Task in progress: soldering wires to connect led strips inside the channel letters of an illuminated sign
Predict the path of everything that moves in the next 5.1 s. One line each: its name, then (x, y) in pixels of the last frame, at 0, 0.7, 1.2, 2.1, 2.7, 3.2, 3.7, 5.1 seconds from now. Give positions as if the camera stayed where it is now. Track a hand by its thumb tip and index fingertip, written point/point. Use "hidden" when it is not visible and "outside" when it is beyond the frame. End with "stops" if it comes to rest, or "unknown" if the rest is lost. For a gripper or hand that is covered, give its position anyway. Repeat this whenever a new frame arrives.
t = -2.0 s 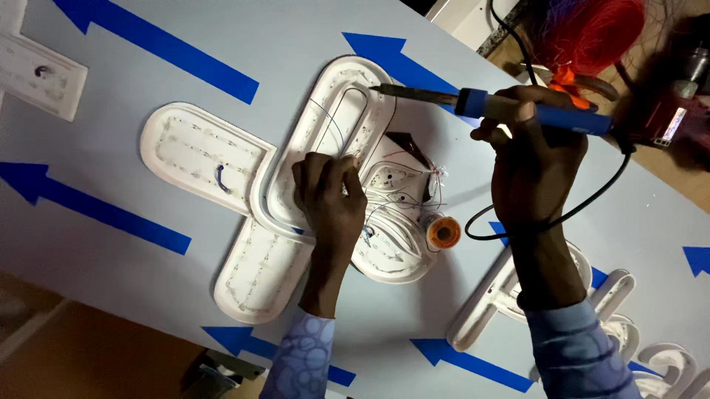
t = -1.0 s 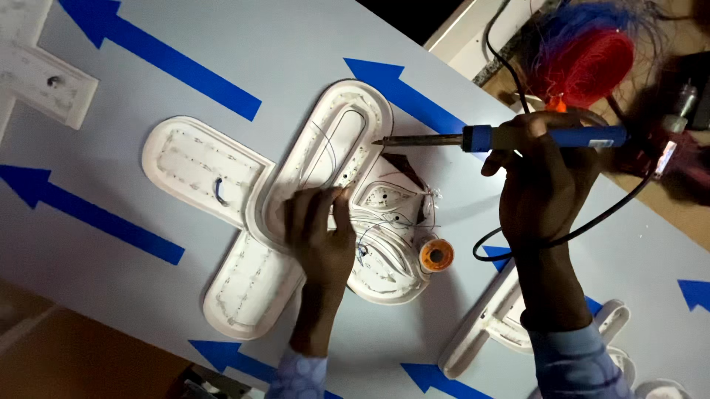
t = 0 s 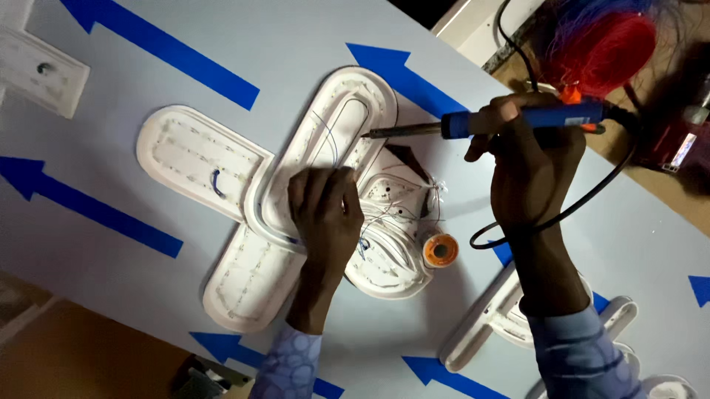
blue soldering iron: (483, 123) (475, 125) (458, 94) (444, 96) (445, 97) (444, 99) (472, 103) (563, 123)
left hand: (344, 171)/(354, 176) (344, 170)/(348, 175) (348, 173)/(350, 178) (347, 173)/(347, 183) (343, 176)/(346, 184) (345, 178)/(345, 182) (341, 176)/(342, 185) (338, 118)/(328, 144)
right hand: (503, 103)/(497, 111) (493, 103)/(487, 111) (458, 65)/(466, 82) (434, 70)/(442, 98) (438, 70)/(445, 98) (440, 69)/(445, 95) (481, 68)/(480, 110) (608, 94)/(583, 127)

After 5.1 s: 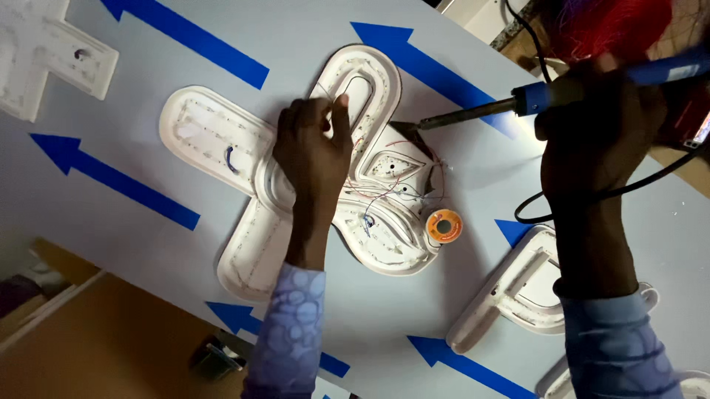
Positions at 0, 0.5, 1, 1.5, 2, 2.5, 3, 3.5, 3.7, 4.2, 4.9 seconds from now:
blue soldering iron: (560, 93) (557, 105) (497, 94) (567, 110) (555, 133) (537, 178) (548, 191) (488, 173) (463, 176) (438, 181) (453, 170)
thin red and blue wires: (344, 150) (346, 157) (344, 171) (346, 179) (360, 187) (359, 196) (403, 201) (415, 216) (411, 216) (406, 211) (403, 209)
left hand: (341, 98)/(332, 123) (347, 119)/(350, 114) (313, 125)/(325, 123) (335, 157)/(342, 156) (431, 203)/(436, 194) (443, 197)/(448, 176) (396, 166)/(393, 151) (413, 224)/(399, 170) (410, 223)/(400, 162) (409, 228)/(402, 190) (394, 217)/(408, 222)
right hand: (604, 60)/(581, 97) (564, 123)/(567, 112) (466, 121)/(454, 115) (531, 133)/(515, 127) (521, 157)/(520, 142) (511, 198)/(508, 172) (505, 200)/(510, 187) (437, 211)/(434, 201) (423, 218)/(419, 215) (410, 223)/(420, 226) (407, 209)/(414, 211)

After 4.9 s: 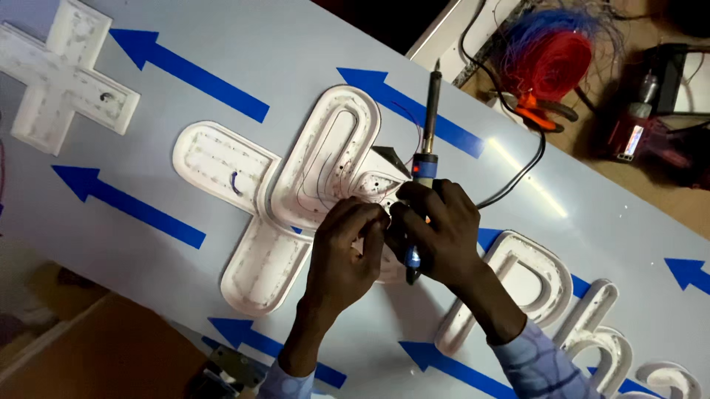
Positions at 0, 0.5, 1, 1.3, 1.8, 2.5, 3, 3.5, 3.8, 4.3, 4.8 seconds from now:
blue soldering iron: (423, 177) (510, 149) (462, 177) (489, 136) (445, 117) (402, 97) (401, 100) (402, 100) (411, 97) (420, 102) (458, 115)
thin red and blue wires: (384, 211) (345, 223) (322, 208) (340, 182) (348, 173) stops
left hand: (377, 218)/(389, 221) (338, 228)/(343, 226) (310, 212)/(320, 206) (333, 180)/(339, 181) (340, 171)/(342, 181) (338, 171)/(341, 181) (342, 174)/(341, 177) (338, 173)/(340, 183) stops
right hand: (388, 211)/(393, 213) (470, 178)/(473, 169) (456, 194)/(463, 184) (493, 152)/(502, 125) (453, 96)/(451, 98) (395, 74)/(399, 93) (397, 75)/(398, 89) (394, 78)/(397, 94) (409, 73)/(410, 89) (420, 77)/(422, 94) (477, 90)/(463, 104)

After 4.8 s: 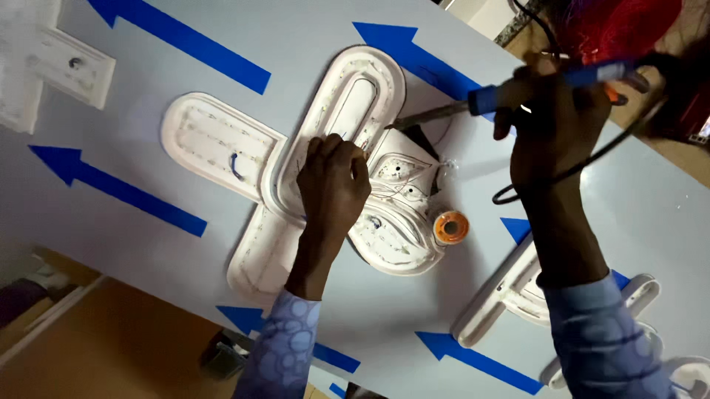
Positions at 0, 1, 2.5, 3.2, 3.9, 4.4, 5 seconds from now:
blue soldering iron: (513, 93) (613, 120) (607, 129) (616, 134) (610, 136) (614, 139) (607, 137)
thin red and blue wires: (365, 155) (357, 170) (351, 172) (350, 170) (361, 157) (347, 165) (355, 169)
left hand: (352, 160)/(357, 166) (351, 177)/(348, 171) (332, 167)/(353, 160) (328, 166)/(346, 166) (340, 164)/(358, 152) (346, 160)/(342, 141) (348, 164)/(356, 151)
right hand: (545, 61)/(521, 79) (685, 95)/(639, 110) (678, 116)/(632, 105) (697, 122)/(644, 103) (690, 123)/(640, 107) (688, 130)/(639, 120) (676, 128)/(636, 119)

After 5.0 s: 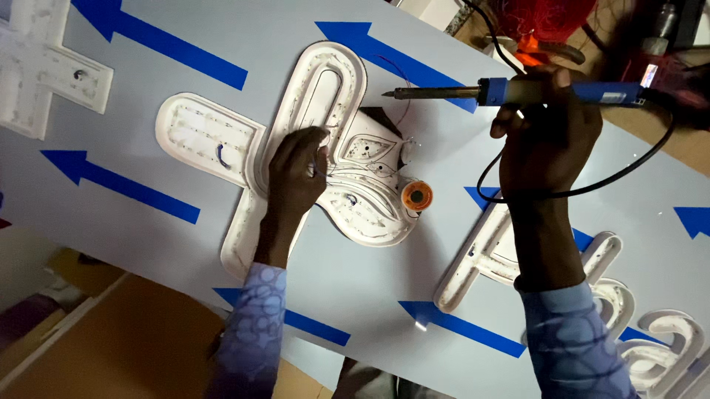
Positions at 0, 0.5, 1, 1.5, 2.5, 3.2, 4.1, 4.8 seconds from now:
blue soldering iron: (515, 92) (513, 93) (527, 93) (525, 93) (516, 98) (519, 100) (520, 101) (526, 104)
left hand: (319, 145)/(324, 133) (326, 129)/(328, 121) (317, 150)/(309, 119) (315, 132)/(327, 125) (324, 139)/(327, 135) (324, 134)/(327, 129) (309, 153)/(322, 150) (323, 151)/(331, 132)
right hand: (559, 76)/(536, 75) (557, 75)/(530, 83) (575, 75)/(544, 77) (575, 77)/(547, 74) (560, 80)/(534, 95) (561, 85)/(540, 90) (565, 85)/(538, 96) (573, 93)/(546, 91)

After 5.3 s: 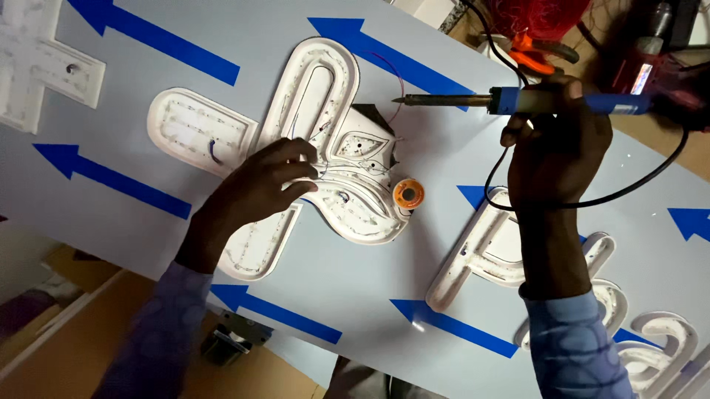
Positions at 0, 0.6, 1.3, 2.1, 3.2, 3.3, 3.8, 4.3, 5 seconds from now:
thin red and blue wires: (316, 157) (301, 142) (309, 139) (310, 137) (311, 137) (311, 137) (314, 135) (321, 134) (310, 128)
left hand: (315, 188)/(315, 181) (289, 145)/(303, 146) (295, 142)/(306, 144) (294, 138)/(306, 140) (298, 137)/(301, 138) (299, 134)/(302, 137) (301, 143)/(300, 143) (309, 139)/(312, 139) (290, 142)/(319, 129)
right hand: (574, 88)/(545, 85) (565, 89)/(538, 87) (564, 84)/(537, 84) (569, 83)/(536, 80) (576, 84)/(547, 84) (574, 84)/(545, 83) (580, 85)/(553, 88) (581, 80)/(554, 86) (577, 87)/(556, 95)

